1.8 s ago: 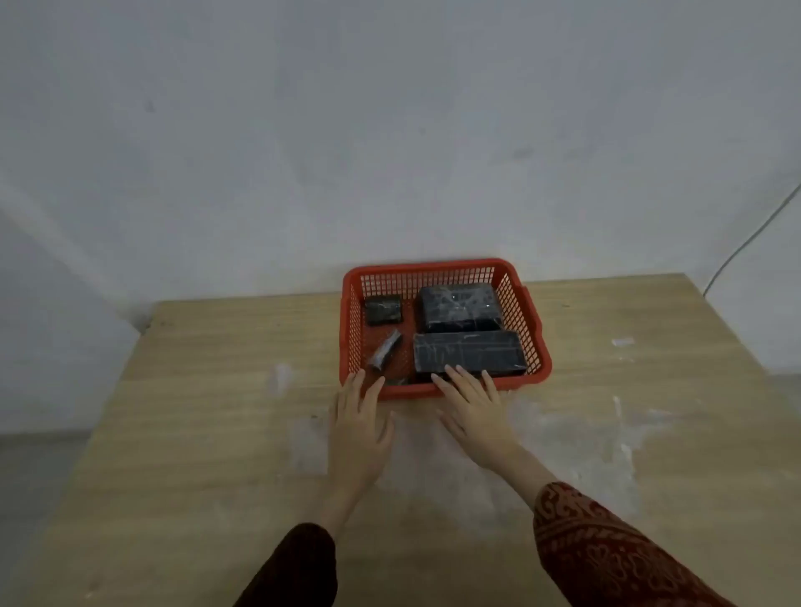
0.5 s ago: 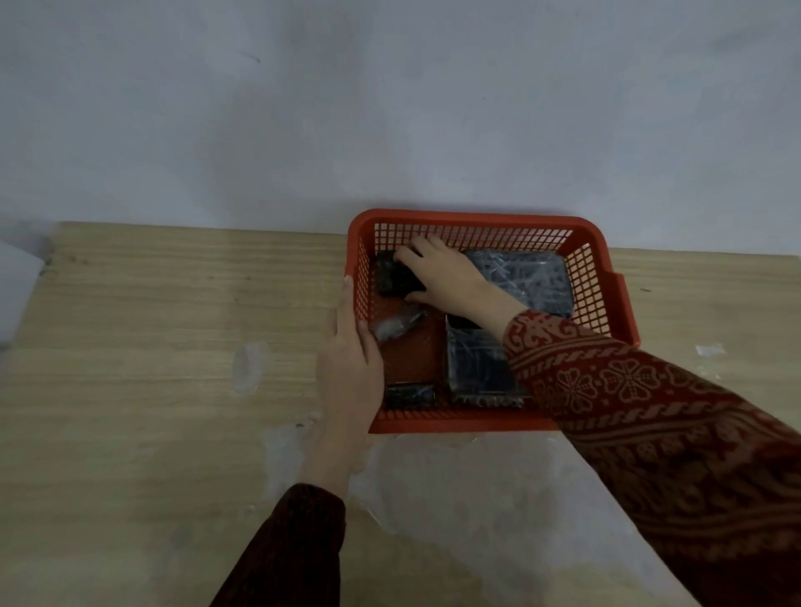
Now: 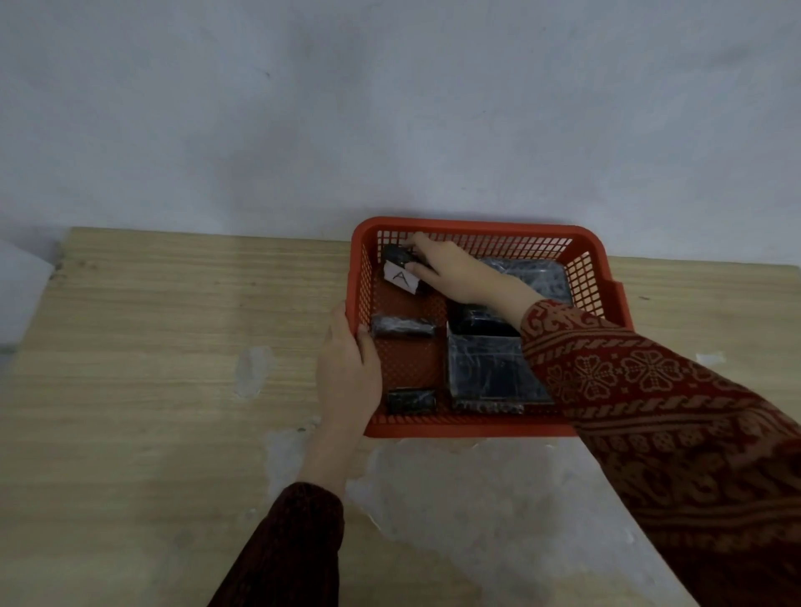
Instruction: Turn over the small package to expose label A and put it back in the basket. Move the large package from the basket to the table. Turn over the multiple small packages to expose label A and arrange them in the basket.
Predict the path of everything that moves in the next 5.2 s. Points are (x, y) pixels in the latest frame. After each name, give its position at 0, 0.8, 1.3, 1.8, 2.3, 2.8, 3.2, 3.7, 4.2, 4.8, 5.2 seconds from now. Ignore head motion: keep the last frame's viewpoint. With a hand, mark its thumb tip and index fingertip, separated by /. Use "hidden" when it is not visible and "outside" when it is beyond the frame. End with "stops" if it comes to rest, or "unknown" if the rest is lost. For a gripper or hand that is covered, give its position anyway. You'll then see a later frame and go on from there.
large flat black package: (507, 363) (507, 363) (507, 363) (520, 360) (497, 521) stops
small black package with wide label: hidden hidden hidden hidden (477, 389) (477, 389) (477, 389) (477, 389) (477, 389) (478, 391) (443, 345)
left hand: (360, 325)/(354, 299) (361, 323)/(359, 306) (361, 323)/(366, 312) (391, 427)/(391, 393) (386, 447)/(394, 418) (371, 389)/(377, 363) (363, 368)/(370, 350) (367, 341)/(345, 297) (362, 342)/(358, 324) (360, 341)/(364, 339) (361, 342)/(363, 336)
right hand: (408, 267)/(407, 254) (413, 300)/(406, 267) (456, 363)/(447, 319) (520, 408)/(502, 343) (497, 578)/(480, 501) (459, 422)/(452, 398) (416, 345)/(408, 321) (417, 321)/(410, 307) (415, 328)/(405, 303) (495, 403)/(478, 366) (442, 359)/(447, 352)

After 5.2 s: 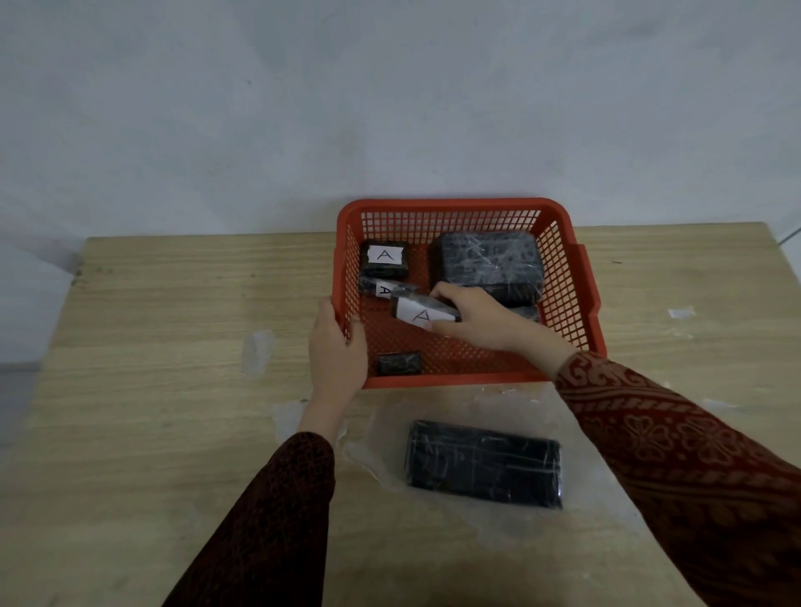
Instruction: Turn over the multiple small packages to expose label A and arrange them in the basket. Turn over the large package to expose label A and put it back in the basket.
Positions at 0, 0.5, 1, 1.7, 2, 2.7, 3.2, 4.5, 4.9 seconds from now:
small black package with wide label: (425, 313) (394, 311) stops
tiny black package: (399, 363) (399, 363) (396, 363) (396, 331) (397, 331) (387, 336) stops
long thin black package: (519, 314) (519, 314) (519, 314) (519, 314) (519, 314) (486, 316) (446, 360) (423, 363) (423, 363)
left hand: (350, 314)/(352, 309) (354, 314)/(349, 302) (355, 315)/(348, 304) (354, 315)/(352, 309) (354, 315)/(351, 307) (354, 315)/(353, 310) (354, 317)/(352, 316) (453, 275)/(443, 257) (457, 273)/(437, 246)
right hand: (424, 324)/(429, 318) (400, 314)/(399, 287) (413, 373)/(400, 350) (398, 317)/(401, 317) (402, 335)/(406, 315) (498, 339)/(496, 308) (459, 354)/(453, 353) (531, 296)/(551, 236) (516, 284)/(550, 241)

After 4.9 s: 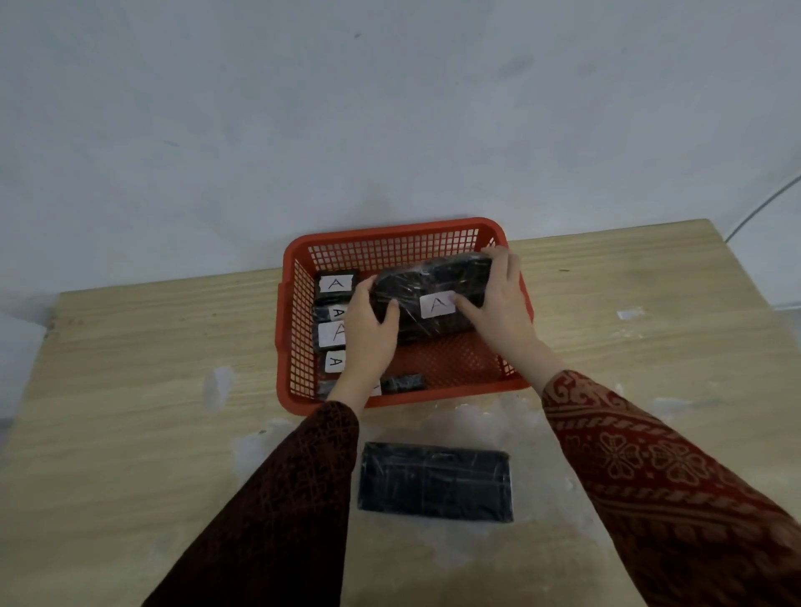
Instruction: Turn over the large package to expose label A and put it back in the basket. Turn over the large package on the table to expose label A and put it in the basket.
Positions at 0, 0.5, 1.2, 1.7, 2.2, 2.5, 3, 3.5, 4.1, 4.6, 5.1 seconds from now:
large flat black package: (436, 482) (436, 482) (435, 483) (439, 480) (450, 356) (438, 329) (459, 299) (451, 339) (439, 325) (434, 345) (439, 340)
large thick black package: (432, 297) (430, 275) (435, 281) stops
left hand: (393, 296)/(375, 272) (405, 312)/(399, 281) (399, 400)/(409, 372) (384, 510)/(396, 464) (401, 382)/(363, 347) (394, 336)/(367, 315) (428, 339)/(395, 332) (398, 298)/(392, 295) (368, 346)/(368, 328) (389, 368)/(379, 344) (403, 364)/(374, 333)
right hand: (452, 301)/(480, 258) (438, 314)/(456, 263) (463, 499)/(454, 454) (489, 518)/(472, 470) (524, 360)/(536, 321) (497, 355)/(517, 308) (488, 322)/(524, 297) (491, 347)/(474, 327) (500, 327)/(516, 308) (471, 359)/(483, 344) (464, 355)/(476, 349)

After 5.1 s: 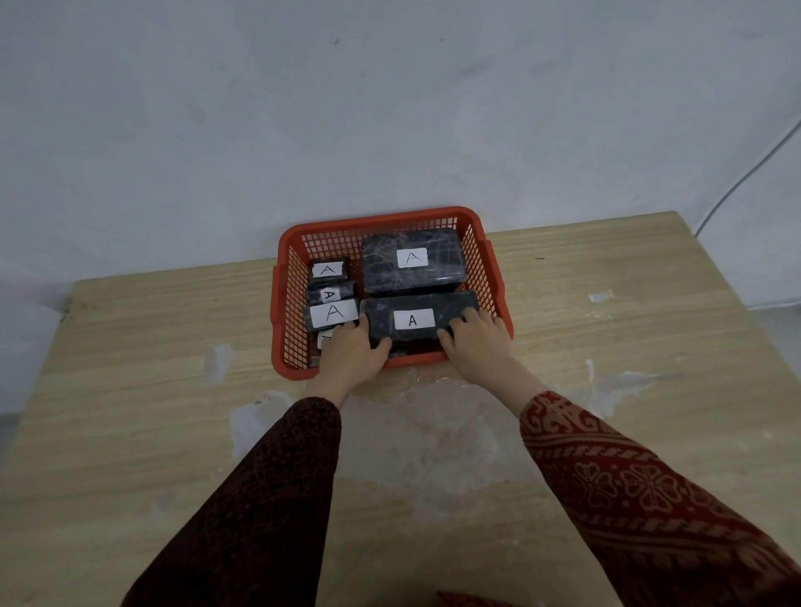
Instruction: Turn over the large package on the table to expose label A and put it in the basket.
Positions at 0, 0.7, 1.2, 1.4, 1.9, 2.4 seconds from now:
left hand: (386, 338)/(361, 312) (383, 339)/(365, 318) (377, 330)/(349, 306) (369, 331)/(345, 309) (345, 318)/(347, 296) (343, 319)/(348, 297)
right hand: (441, 329)/(454, 326) (434, 339)/(456, 341) stops

